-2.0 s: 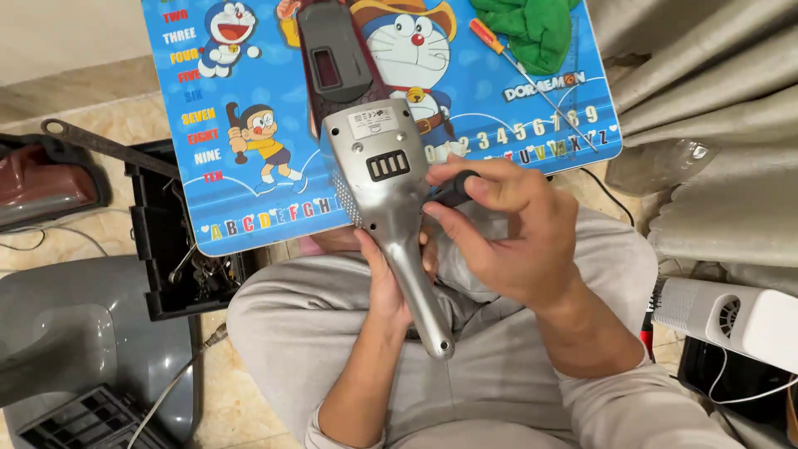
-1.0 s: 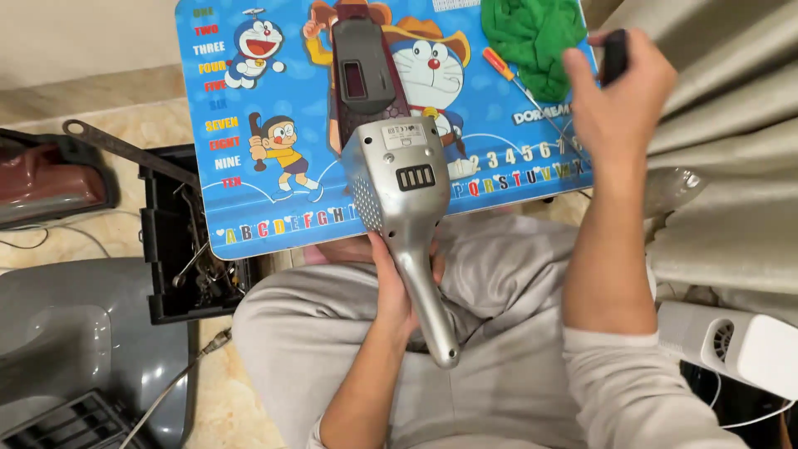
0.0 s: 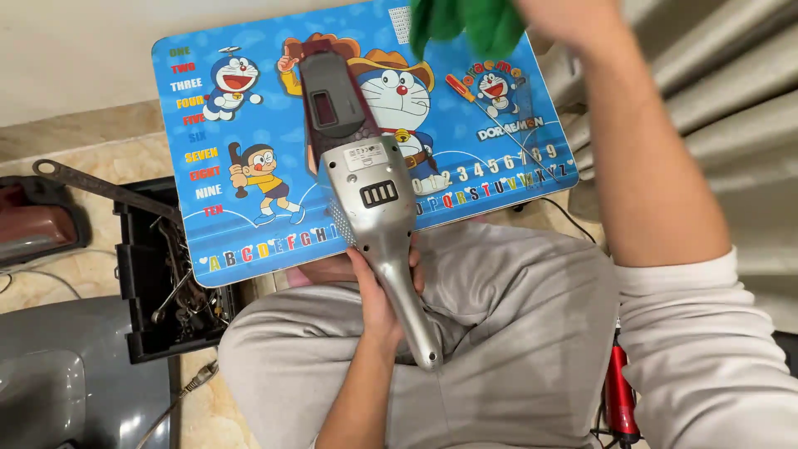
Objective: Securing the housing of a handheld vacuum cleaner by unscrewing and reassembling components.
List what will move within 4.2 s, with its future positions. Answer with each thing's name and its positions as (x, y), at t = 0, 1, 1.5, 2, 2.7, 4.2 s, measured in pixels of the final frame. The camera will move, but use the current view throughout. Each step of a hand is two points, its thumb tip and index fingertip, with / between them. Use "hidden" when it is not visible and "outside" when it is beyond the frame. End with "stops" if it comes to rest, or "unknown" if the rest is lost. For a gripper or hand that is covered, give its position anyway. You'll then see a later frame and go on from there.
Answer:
red and silver handheld vacuum cleaner: (362, 172) (261, 186) (237, 197) (311, 181) (312, 176) (329, 162)
black-handled screwdriver: hidden (529, 114) (497, 159) (409, 247) (406, 260) (423, 213)
green cloth: (465, 39) (422, 84) stops
left hand: (339, 247)/(411, 230) (348, 285)/(357, 284) (354, 268)/(339, 252) (374, 270)/(308, 249) (377, 261)/(292, 238) (384, 251)/(396, 241)

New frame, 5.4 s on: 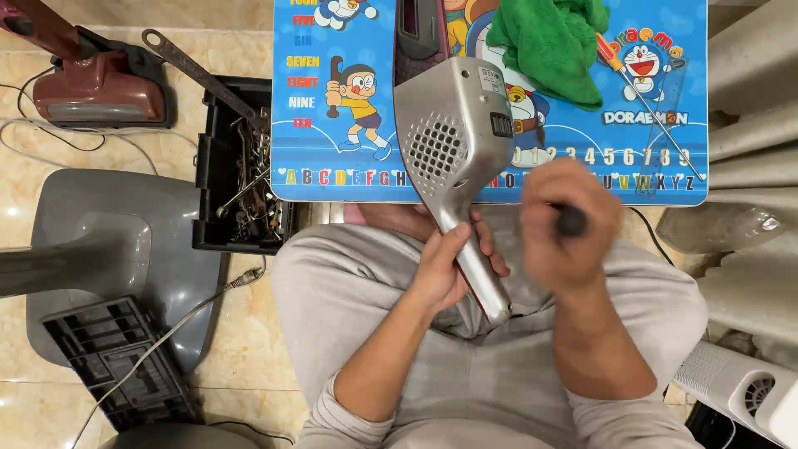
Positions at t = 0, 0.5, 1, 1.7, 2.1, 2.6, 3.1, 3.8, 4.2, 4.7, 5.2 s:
black-handled screwdriver: (564, 220) (569, 202) (557, 193) (539, 184) (534, 190) (535, 193) (534, 195) (526, 196) (527, 195) (529, 189) (536, 185)
left hand: (464, 225)/(477, 217) (469, 232)/(482, 219) (474, 237)/(485, 224) (476, 235)/(489, 224) (473, 233)/(487, 224) (473, 232)/(488, 226) (472, 231)/(486, 227) (466, 230)/(484, 227) (459, 229)/(477, 228) (446, 227)/(466, 255) (443, 227)/(465, 248)
right hand: (525, 205)/(524, 208) (588, 221)/(583, 182) (535, 195)/(574, 174) (546, 190)/(634, 178) (554, 202)/(611, 192) (553, 206)/(603, 200) (544, 204)/(603, 203) (529, 214)/(588, 201) (512, 211)/(578, 201) (510, 215)/(578, 190) (498, 201)/(581, 185)

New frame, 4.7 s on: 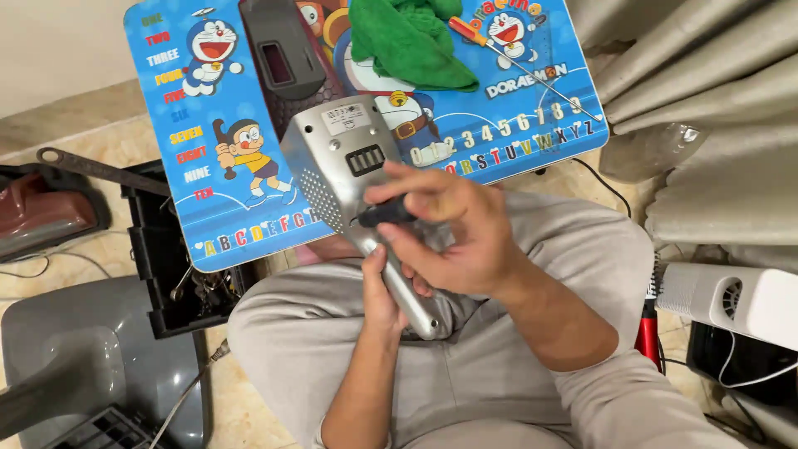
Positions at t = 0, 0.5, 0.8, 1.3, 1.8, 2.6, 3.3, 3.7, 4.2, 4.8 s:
black-handled screwdriver: (384, 213) (388, 207) (383, 211) (386, 212) (384, 213) (388, 215) (389, 213) (390, 211) (393, 209) (407, 210)
right hand: (388, 237)/(413, 207) (374, 227)/(408, 204) (375, 231)/(402, 210) (376, 232)/(416, 210) (383, 236)/(416, 207) (382, 230)/(415, 211) (388, 229)/(425, 206) (389, 231)/(427, 205) (383, 230)/(427, 204) (388, 223)/(444, 194)

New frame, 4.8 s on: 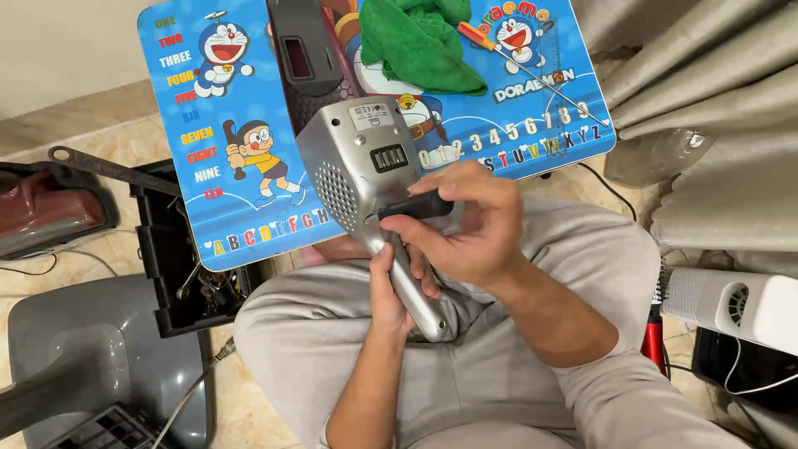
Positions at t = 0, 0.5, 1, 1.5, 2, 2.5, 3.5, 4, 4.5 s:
black-handled screwdriver: (411, 208) (418, 208) (411, 203) (395, 205) (388, 210) stops
left hand: (376, 239)/(410, 273) (382, 241)/(403, 251) (384, 243)/(402, 241) (375, 239)/(409, 272) stops
right hand: (393, 221)/(448, 193) (407, 221)/(465, 196) (408, 210)/(452, 178) (401, 223)/(426, 180) (385, 226)/(405, 186) (386, 224)/(405, 194) (385, 220)/(400, 201) stops

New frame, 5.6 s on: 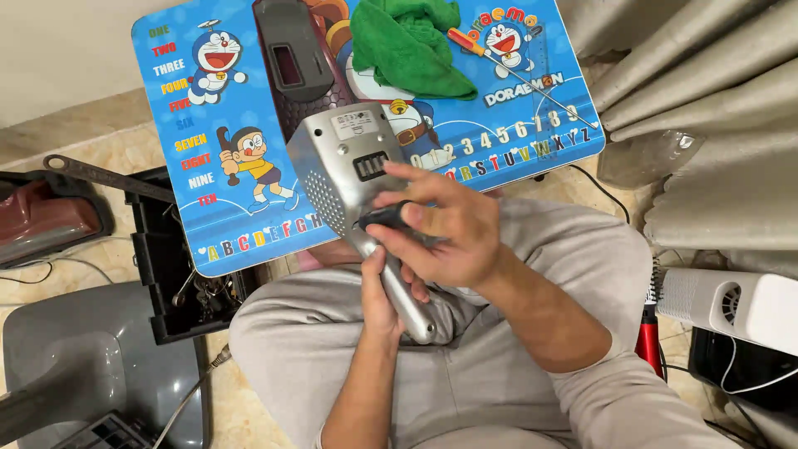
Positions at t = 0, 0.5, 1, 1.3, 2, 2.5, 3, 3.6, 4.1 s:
right hand: (376, 228)/(388, 211) (372, 230)/(383, 214) (370, 231)/(384, 213) (366, 234)/(378, 216) (368, 233)/(380, 210) (361, 232)/(371, 215) (365, 233)/(376, 217) (369, 234)/(379, 219) (359, 231)/(374, 220)

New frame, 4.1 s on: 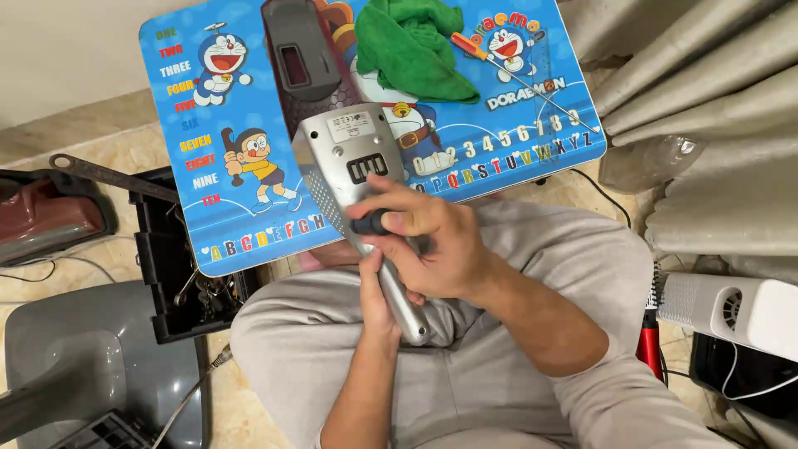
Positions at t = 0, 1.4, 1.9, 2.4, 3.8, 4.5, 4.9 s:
red and silver handheld vacuum cleaner: (345, 151) (353, 148) (371, 147) (348, 156) (340, 174) (361, 175) (352, 164)
black-handled screwdriver: (370, 223) (380, 221) (411, 233) (558, 141) (447, 112) (461, 95) (462, 94)
left hand: (368, 241)/(400, 272) (375, 237)/(397, 255) (387, 242)/(395, 259) (412, 265)/(399, 252) (444, 292)/(424, 287) (412, 319)/(411, 300) (426, 274)/(412, 266)
right hand: (361, 232)/(377, 221) (368, 228)/(396, 203) (381, 234)/(383, 230) (599, 120)/(595, 122) (451, 122)/(461, 122) (460, 115)/(470, 122) (457, 116)/(466, 122)

